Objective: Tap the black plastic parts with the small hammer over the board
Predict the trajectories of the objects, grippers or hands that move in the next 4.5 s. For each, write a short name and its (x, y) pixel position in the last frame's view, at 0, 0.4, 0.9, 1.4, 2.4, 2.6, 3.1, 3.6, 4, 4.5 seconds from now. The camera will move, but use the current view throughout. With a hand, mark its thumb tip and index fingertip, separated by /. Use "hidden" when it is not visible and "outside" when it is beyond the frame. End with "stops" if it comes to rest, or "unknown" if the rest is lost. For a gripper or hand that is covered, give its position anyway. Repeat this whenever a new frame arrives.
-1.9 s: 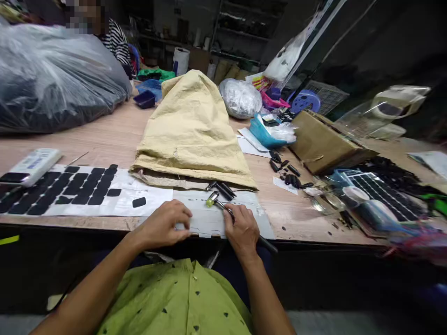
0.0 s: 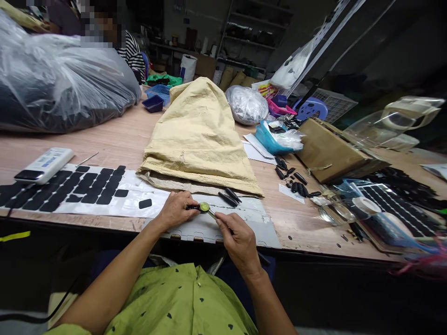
small hammer with yellow-green tip: (223, 225) (235, 221) (234, 219) (236, 222) (239, 222) (238, 224) (229, 225) (239, 219) stops
black plastic part: (193, 207) (199, 217) (190, 238) hidden hidden hidden hidden hidden hidden hidden
black plastic part: (228, 200) (228, 200) (228, 200) (231, 199) (206, 206) (206, 207) (202, 206) (204, 239) hidden hidden
left hand: (199, 211)/(201, 206) (199, 221)/(201, 216) (195, 253)/(197, 247) (234, 201)/(235, 198) (211, 212)/(210, 207) (210, 212)/(209, 207) (207, 211)/(208, 209) (203, 246)/(207, 240) (223, 218)/(228, 214) (229, 195)/(230, 194)
right hand: (221, 220)/(215, 214) (232, 214)/(228, 208) (232, 215)/(229, 211) (229, 217)/(227, 212) (238, 218)/(234, 211) (237, 221)/(232, 213) (228, 221)/(223, 214) (238, 214)/(235, 210) stops

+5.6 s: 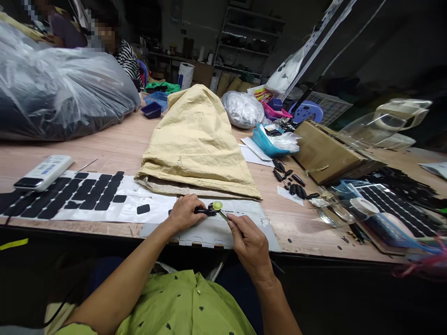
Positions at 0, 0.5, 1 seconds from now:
small hammer with yellow-green tip: (233, 224) (235, 217) (240, 217)
left hand: (204, 215)/(204, 211) (205, 221)/(203, 216) (198, 267)/(199, 260)
right hand: (230, 223)/(223, 215) (234, 215)/(230, 208) (236, 211)/(232, 207)

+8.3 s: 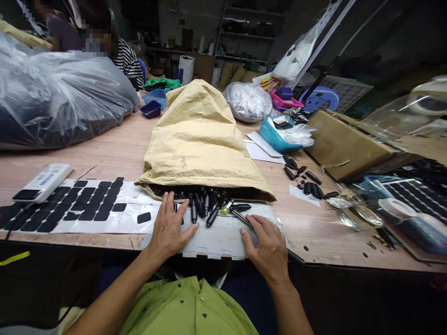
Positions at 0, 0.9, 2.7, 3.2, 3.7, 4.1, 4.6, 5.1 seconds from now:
small hammer with yellow-green tip: (246, 221) (250, 225) (241, 274) (242, 270) (251, 260) (258, 253) stops
black plastic part: (175, 208) (147, 223) (213, 241) (213, 240) (209, 241) (202, 282) hidden hidden
left hand: (194, 222)/(188, 199) (154, 221)/(154, 213) (213, 240)/(213, 236) (213, 241)/(214, 236) (213, 241)/(213, 235) (205, 289)/(208, 280) (200, 289)/(201, 282) (179, 231)/(178, 225)
right hand: (246, 228)/(247, 215) (259, 233)/(258, 227) (243, 288)/(244, 260) (240, 291)/(241, 261) unknown

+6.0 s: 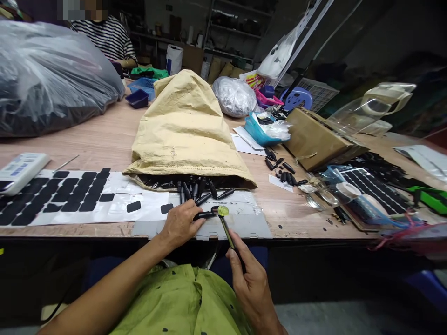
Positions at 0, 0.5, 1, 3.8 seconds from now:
small hammer with yellow-green tip: (230, 238) (221, 240) (240, 230) (246, 233)
black plastic part: (204, 215) (200, 216) (205, 263) hidden
left hand: (202, 218)/(202, 215) (202, 219)/(202, 215) (198, 259)/(202, 256) (204, 224)/(205, 219)
right hand: (230, 252)/(228, 230) (226, 253)/(221, 231) (243, 243)/(242, 225) (243, 245)/(248, 227)

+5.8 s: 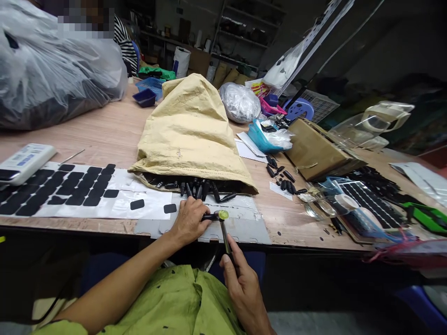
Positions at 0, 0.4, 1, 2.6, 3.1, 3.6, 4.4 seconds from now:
small hammer with yellow-green tip: (227, 244) (222, 244) hidden hidden hidden (247, 235) (248, 235)
black plastic part: (209, 217) (207, 215) (201, 254) hidden hidden hidden hidden
left hand: (209, 220)/(209, 216) (208, 220)/(210, 212) (194, 256)/(200, 250) (207, 217)/(209, 212) (208, 216)/(210, 214) (206, 220)/(210, 215) (191, 210)/(190, 208)

